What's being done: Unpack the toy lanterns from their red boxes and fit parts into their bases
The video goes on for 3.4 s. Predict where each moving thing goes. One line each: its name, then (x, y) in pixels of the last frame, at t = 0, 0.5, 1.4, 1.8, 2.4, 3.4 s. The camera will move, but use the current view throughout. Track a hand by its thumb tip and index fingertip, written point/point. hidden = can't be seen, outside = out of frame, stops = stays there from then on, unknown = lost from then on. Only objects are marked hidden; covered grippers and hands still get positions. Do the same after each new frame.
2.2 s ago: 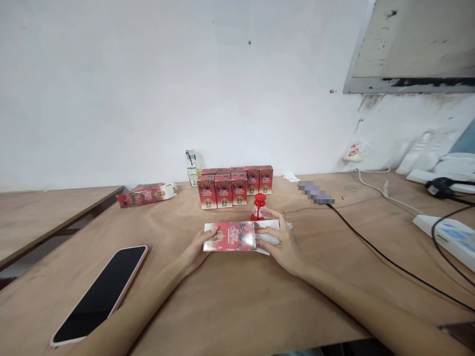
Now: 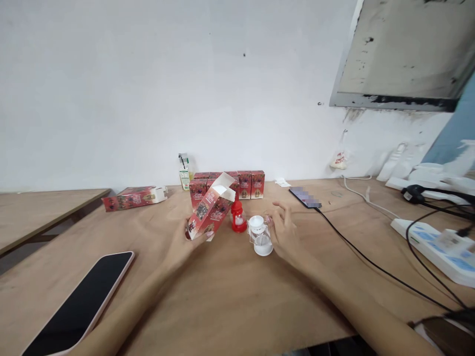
red printed lantern box: (209, 210) (197, 211) (205, 234) (207, 234) (202, 231) (203, 231)
white toy lantern: (260, 235) (258, 247) (259, 228) stops
left hand: (213, 234)/(201, 218) (205, 229)/(202, 220) (219, 251)/(227, 242) (221, 248)/(228, 241) (221, 244)/(222, 233) (214, 239)/(222, 233)
right hand: (270, 220)/(264, 219) (247, 247)/(250, 220) (241, 264)/(238, 247) (240, 261)/(239, 247) (233, 285)/(233, 285) (237, 270)/(233, 266)

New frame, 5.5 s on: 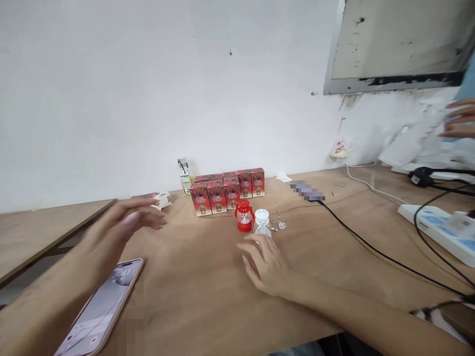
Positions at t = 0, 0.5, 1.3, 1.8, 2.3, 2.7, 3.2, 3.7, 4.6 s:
white toy lantern: (262, 223) (260, 224) (254, 238) (242, 235) (240, 237) (246, 242) stops
right hand: (250, 258)/(241, 247) (259, 235)/(252, 215) (256, 244)/(255, 230) (259, 233)/(253, 233) (264, 221)/(266, 232) (261, 240)/(253, 238) (263, 235)/(254, 233) (263, 238)/(254, 236) (262, 241)/(256, 242)

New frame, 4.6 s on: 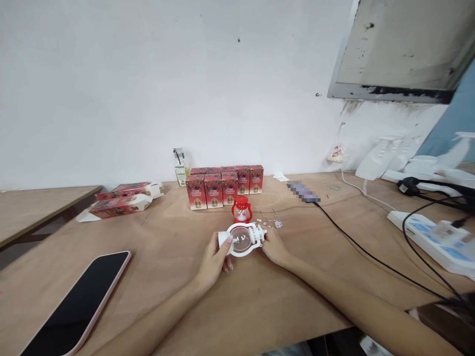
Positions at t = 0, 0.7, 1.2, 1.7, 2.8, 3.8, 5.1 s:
white toy lantern: (240, 239) (241, 239) (237, 238) (238, 239) (238, 238) (229, 240) (239, 260)
left hand: (234, 236)/(230, 242) (234, 237)/(229, 243) (231, 234)/(225, 239) (232, 235)/(226, 239) (233, 235)/(226, 239) (230, 235)/(223, 233) (241, 262)/(246, 243)
right hand: (257, 238)/(251, 239) (259, 236)/(249, 234) (271, 207)/(269, 211) (283, 208)/(281, 210) (289, 217)/(281, 217) (278, 209)/(275, 203) (247, 252)/(245, 256)

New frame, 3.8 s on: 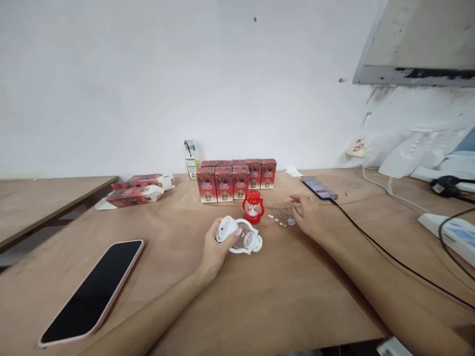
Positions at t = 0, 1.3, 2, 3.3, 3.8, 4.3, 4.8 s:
white toy lantern: (240, 236) (249, 257) (244, 248) (241, 247) (239, 248) (241, 248) (238, 241)
left hand: (241, 231)/(233, 229) (252, 260)/(257, 241) (246, 252)/(251, 234) (247, 252)/(245, 235) (248, 251)/(244, 236) (248, 252)/(246, 237) (241, 248)/(242, 231)
right hand: (291, 206)/(288, 200) (258, 250)/(256, 254) (274, 210)/(276, 216) (251, 255)/(244, 237) (249, 254)/(242, 243) (253, 253)/(245, 243) (260, 238)/(252, 235)

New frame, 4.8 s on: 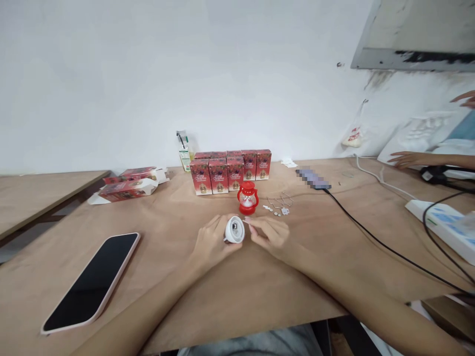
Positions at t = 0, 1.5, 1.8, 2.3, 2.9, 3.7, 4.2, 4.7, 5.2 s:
right hand: (254, 226)/(246, 223) (281, 208)/(275, 206) (282, 204)/(275, 202) (277, 209)/(263, 207) (276, 208)/(264, 205) (282, 205)/(271, 205) (283, 208)/(271, 211) (283, 208)/(271, 211) (279, 209)/(267, 209)

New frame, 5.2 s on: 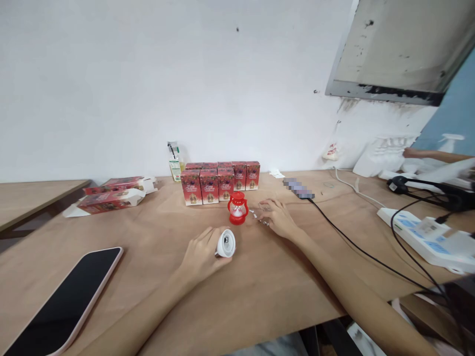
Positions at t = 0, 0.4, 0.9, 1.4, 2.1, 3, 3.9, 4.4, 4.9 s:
white toy lantern: (226, 244) (226, 244) (227, 249) (228, 247) (217, 258) (227, 250) (226, 241) (228, 241) (230, 245)
left hand: (225, 249)/(227, 233) (225, 249)/(228, 233) (231, 249)/(231, 239) (232, 251)/(231, 238) (226, 266)/(228, 247) (238, 253)/(232, 227) (236, 249)/(234, 221) (232, 249)/(234, 220) (235, 256)/(239, 226)
right hand: (268, 218)/(258, 219) (262, 218)/(252, 211) (236, 247)/(230, 243) (240, 248)/(232, 245) (235, 269)/(229, 252) (237, 241)/(236, 240) (238, 239)/(238, 233) (241, 244)/(238, 233) (244, 238)/(243, 238)

